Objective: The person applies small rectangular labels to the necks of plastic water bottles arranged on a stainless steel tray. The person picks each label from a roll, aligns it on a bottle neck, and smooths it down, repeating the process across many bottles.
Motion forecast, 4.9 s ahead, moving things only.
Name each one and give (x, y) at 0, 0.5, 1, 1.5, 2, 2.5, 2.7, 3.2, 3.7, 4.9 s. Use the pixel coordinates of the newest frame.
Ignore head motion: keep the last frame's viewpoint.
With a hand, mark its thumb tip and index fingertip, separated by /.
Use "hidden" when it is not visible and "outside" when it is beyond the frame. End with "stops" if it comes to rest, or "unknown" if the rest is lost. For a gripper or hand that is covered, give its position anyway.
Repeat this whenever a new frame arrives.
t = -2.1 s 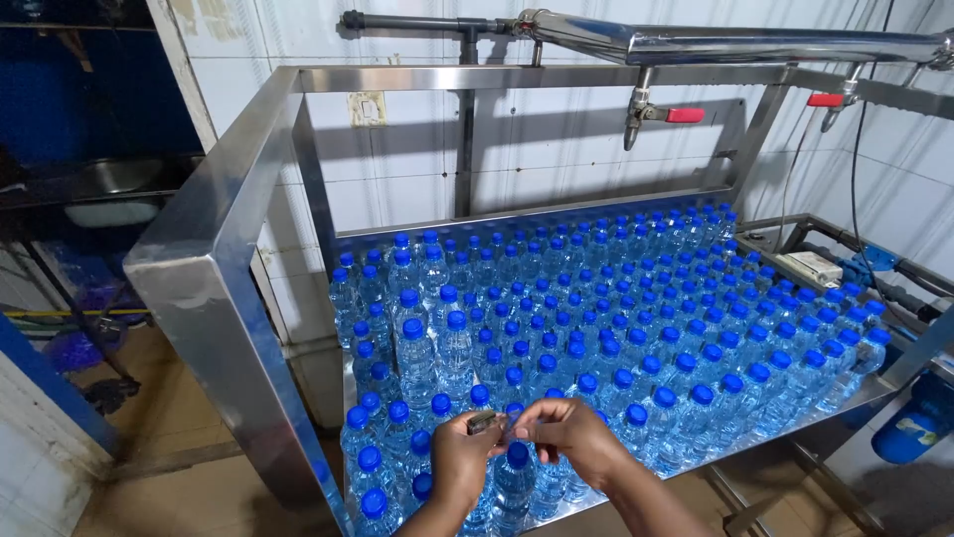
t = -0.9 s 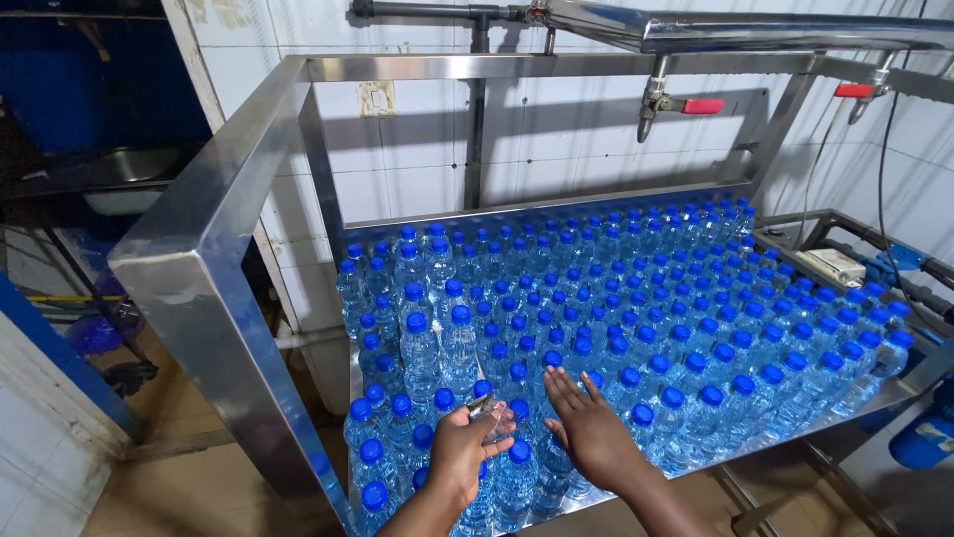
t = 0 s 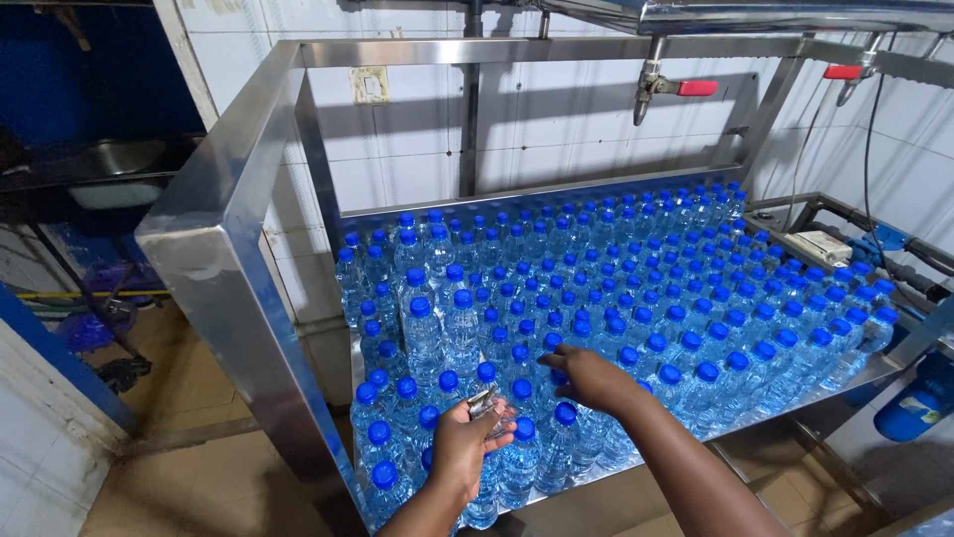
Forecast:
stack of clear plastic neck labels: (481, 404) (494, 414) (496, 406) (489, 403) (490, 411) (510, 432) (509, 432) (504, 433) (465, 433) (488, 449)
clear plastic neck label: hidden (521, 415) (578, 409) (563, 407) (559, 417) hidden hidden hidden hidden hidden
left hand: (501, 402)/(502, 399) (520, 420)/(512, 406) (519, 413)/(515, 404) (503, 400)/(506, 396) (507, 411)/(508, 402) (538, 434)/(525, 423) (525, 432)/(520, 424) (525, 429)/(517, 427) (484, 432)/(472, 421) (508, 449)/(499, 438)
right hand: (559, 394)/(538, 359) (526, 412)/(525, 411) (575, 411)/(567, 400) (556, 400)/(559, 390) (555, 428)/(544, 398) (539, 436)/(536, 431) (536, 438)/(531, 424) (535, 427)/(537, 432) (538, 426)/(527, 419) (509, 444)/(513, 447)

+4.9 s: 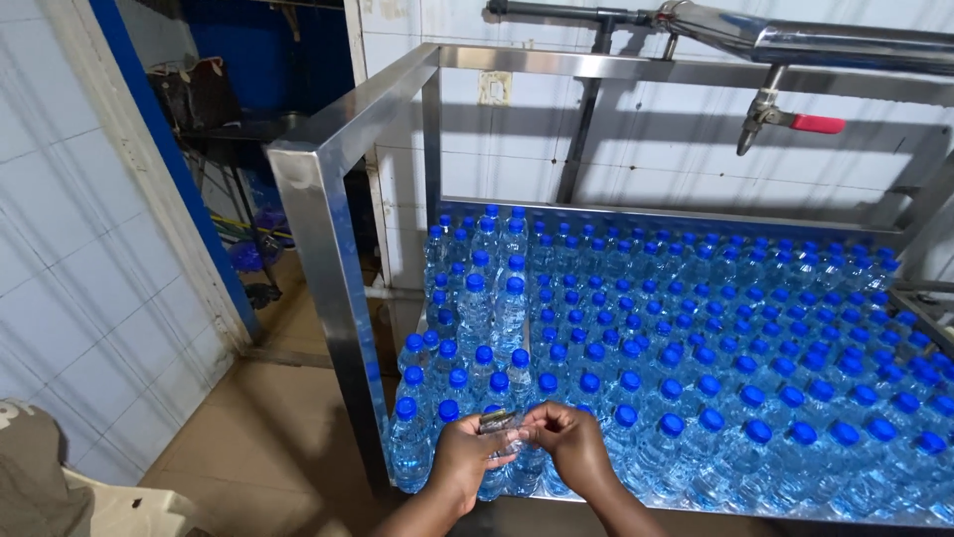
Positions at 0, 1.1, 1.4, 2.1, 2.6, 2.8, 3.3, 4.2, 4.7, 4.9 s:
stack of clear plastic neck labels: (499, 425) (455, 383) (457, 384) (450, 388) (455, 390) (453, 392) (445, 392) stops
clear plastic neck label: hidden hidden hidden hidden (478, 390) (471, 395) (530, 358) hidden hidden hidden
left hand: (517, 430)/(514, 420) (462, 386)/(471, 378) (462, 385)/(472, 379) (462, 389)/(468, 383) (470, 394)/(473, 384) (464, 397)/(470, 391) (461, 395)/(463, 388) (454, 390)/(461, 385) (460, 390)/(462, 385) (466, 395)/(462, 387)
right hand: (520, 426)/(521, 430) (516, 405)/(494, 369) (511, 409)/(495, 365) (476, 380)/(476, 380) (479, 388)/(485, 390) (472, 393)/(463, 395) (533, 356)/(525, 357) (479, 362)/(478, 356) (460, 384)/(462, 384) (459, 391)/(456, 402)

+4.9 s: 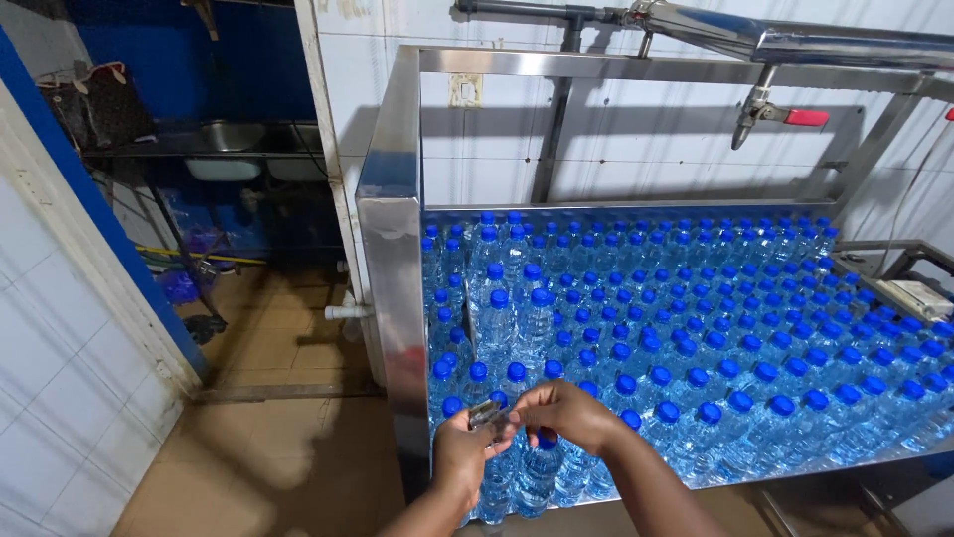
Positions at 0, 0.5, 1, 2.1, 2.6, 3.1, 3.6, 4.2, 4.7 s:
stack of clear plastic neck labels: (484, 416) (484, 418) (494, 426) (489, 420) (487, 427) (482, 428) (484, 430) (490, 438) (477, 437)
clear plastic neck label: (508, 418) (519, 365) (508, 370) hidden hidden hidden hidden hidden hidden
clear plastic neck label: hidden hidden hidden (513, 413) (547, 429) (545, 434) (537, 437) hidden hidden
left hand: (514, 417)/(501, 409) (503, 422)/(500, 417) (503, 432)/(505, 423) (507, 423)/(501, 416) (508, 431)/(501, 421) (501, 429)/(497, 422) (502, 431)/(499, 425) (514, 441)/(505, 434) (496, 434)/(490, 427)
right hand: (510, 416)/(509, 427) (525, 364)/(516, 364) (511, 389)/(499, 376) (513, 419)/(512, 418) (563, 417)/(545, 412) (536, 431)/(542, 418) (541, 458)/(527, 442) (518, 431)/(516, 439) (522, 438)/(503, 441)

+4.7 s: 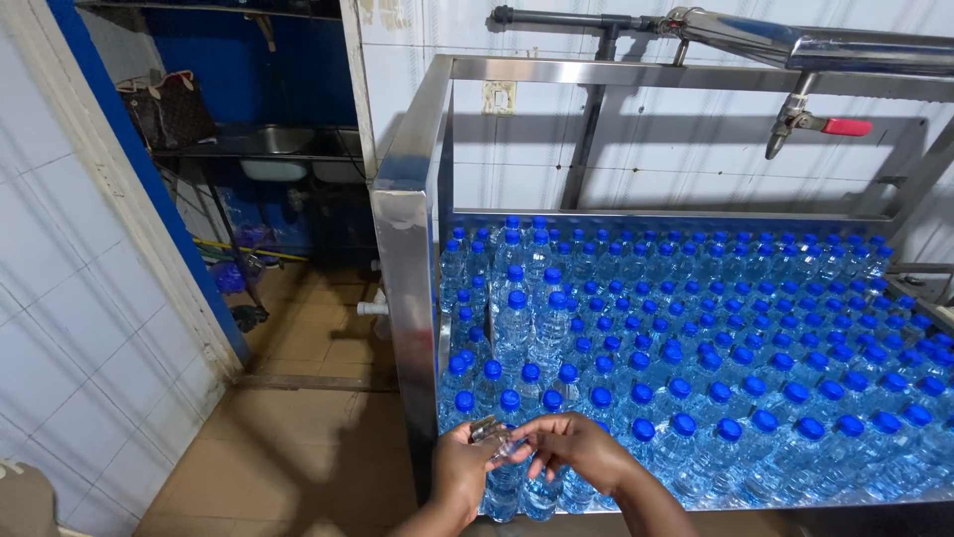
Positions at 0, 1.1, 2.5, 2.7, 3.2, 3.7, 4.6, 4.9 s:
stack of clear plastic neck labels: (487, 433) (484, 446) (496, 442) (489, 441) (502, 480) (489, 477) (481, 457) (487, 454)
clear plastic neck label: (511, 443) (499, 372) hidden hidden hidden hidden hidden hidden
clear plastic neck label: hidden hidden (525, 443) (514, 460) (512, 434) hidden hidden hidden
left hand: (506, 431)/(501, 424) (502, 449)/(499, 444) (518, 448)/(515, 442) (511, 443)/(508, 442) (523, 488)/(519, 485) (506, 485)/(506, 477) (500, 462)/(501, 458) (503, 460)/(502, 452)
right hand: (530, 436)/(511, 438) (506, 385)/(494, 372) (533, 438)/(532, 441) (525, 456)/(516, 462) (520, 439)/(506, 430) (528, 473)/(496, 421) (499, 481)/(512, 474) (511, 456)/(515, 456)

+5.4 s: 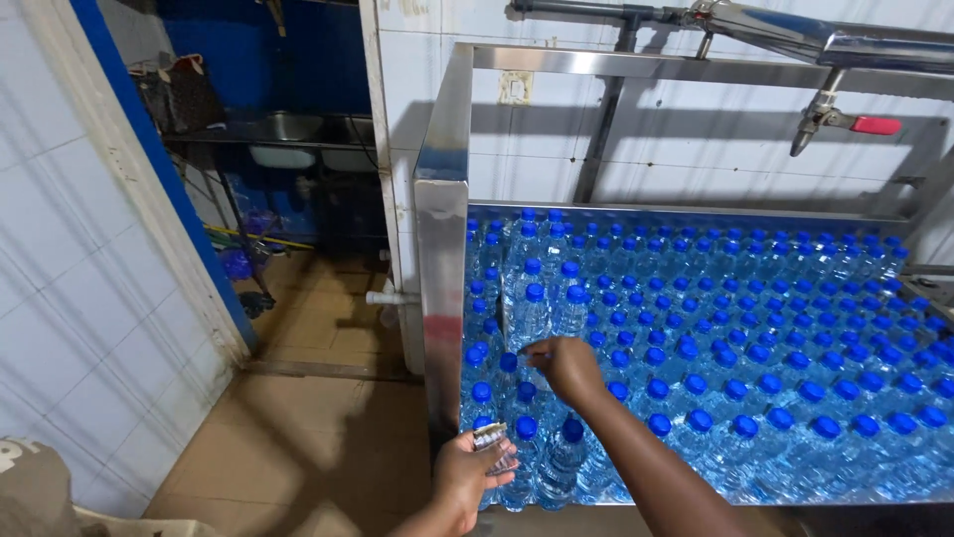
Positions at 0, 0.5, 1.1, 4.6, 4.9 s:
stack of clear plastic neck labels: (489, 437) (483, 437) (485, 442) (493, 335) (494, 329)
clear plastic neck label: (523, 354) (504, 338) hidden hidden hidden
left hand: (506, 440)/(505, 435) (500, 437)/(497, 432) (501, 442)/(499, 433) (480, 344)/(493, 350) (485, 343)/(495, 347)
right hand: (530, 358)/(521, 353) (507, 344)/(499, 347) (497, 381)/(488, 351) unknown

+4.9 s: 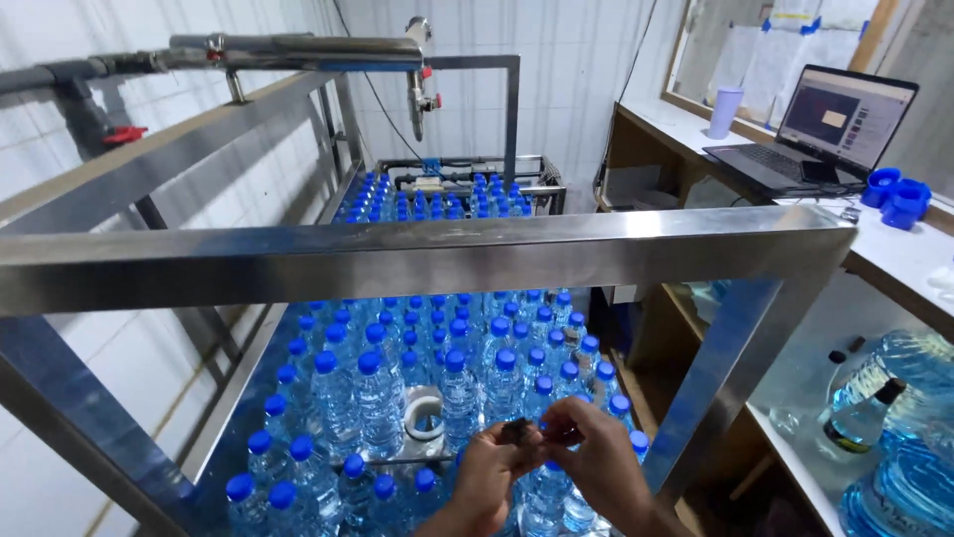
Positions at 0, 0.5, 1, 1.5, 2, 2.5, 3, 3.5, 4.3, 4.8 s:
stack of clear plastic neck labels: (514, 433) (512, 441) (500, 455) (504, 460) (507, 457) (493, 456) (487, 452) (533, 448) (542, 451) (554, 453)
clear plastic neck label: hidden (537, 443) (519, 463) (529, 467) (636, 448) (718, 465) (813, 486) (640, 438) hidden hidden
left hand: (543, 439)/(540, 431) (534, 455)/(535, 451) (519, 471)/(518, 466) (521, 476)/(523, 475) (520, 471)/(525, 463) (506, 471)/(512, 468) (496, 467)/(504, 465) (550, 456)/(551, 450) (562, 455)/(558, 448) (581, 462)/(575, 451)
right hand: (530, 456)/(544, 430) (533, 455)/(541, 445) (517, 474)/(526, 463) (529, 473)/(540, 481) (641, 456)/(629, 449) (655, 434)/(641, 439) (796, 501)/(788, 484) (645, 446)/(639, 432) (651, 440)/(630, 424) (570, 476)/(587, 448)

